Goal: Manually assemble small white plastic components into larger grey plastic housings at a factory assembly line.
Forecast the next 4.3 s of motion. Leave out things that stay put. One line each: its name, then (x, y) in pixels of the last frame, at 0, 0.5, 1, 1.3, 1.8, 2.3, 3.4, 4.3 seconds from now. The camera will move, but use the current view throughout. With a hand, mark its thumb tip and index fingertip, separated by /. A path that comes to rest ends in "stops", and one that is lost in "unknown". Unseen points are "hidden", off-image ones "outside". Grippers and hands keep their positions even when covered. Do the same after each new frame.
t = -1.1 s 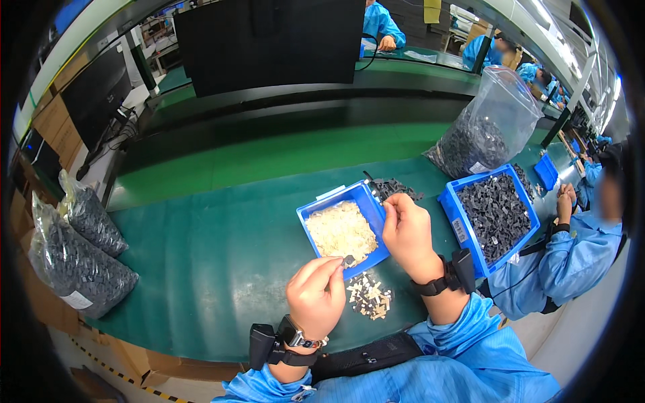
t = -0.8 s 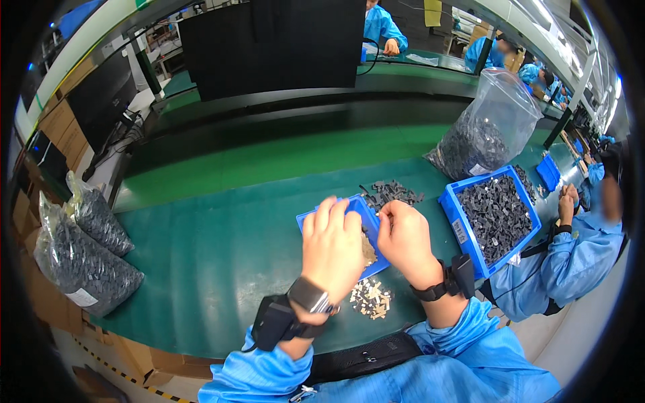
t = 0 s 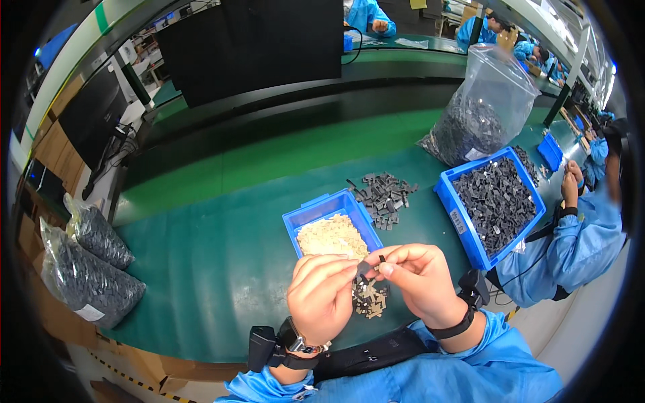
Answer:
grey plastic housing: (364, 268) (371, 281) (372, 282) (373, 283) (371, 282) (387, 299) hidden hidden
small black plastic strip: (382, 259) (379, 278) (379, 279) (380, 281) (384, 286) hidden hidden hidden
left hand: (348, 269)/(352, 268) (358, 282)/(360, 283) (359, 283)/(361, 284) (361, 283)/(362, 285) (366, 291)/(368, 294) (378, 295)/(381, 291) (365, 295)/(372, 287) (327, 274)/(329, 270)
right hand: (382, 270)/(378, 264) (380, 287)/(378, 283) (381, 288)/(377, 283) (382, 290)/(378, 285) (385, 295)/(386, 292) (389, 305)/(388, 292) (420, 210)/(419, 207) (364, 195)/(368, 198)

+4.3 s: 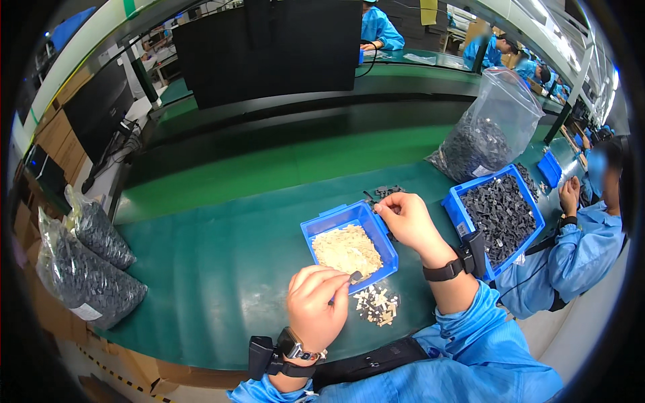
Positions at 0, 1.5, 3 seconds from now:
grey plastic housing: (356, 276) (381, 286) hidden
small black plastic strip: (372, 200) (387, 281) hidden
left hand: (342, 282)/(345, 278) (368, 292)/(373, 289) (343, 292)/(349, 284)
right hand: (377, 207)/(379, 210) (389, 290)/(386, 284) (399, 243)/(399, 241)

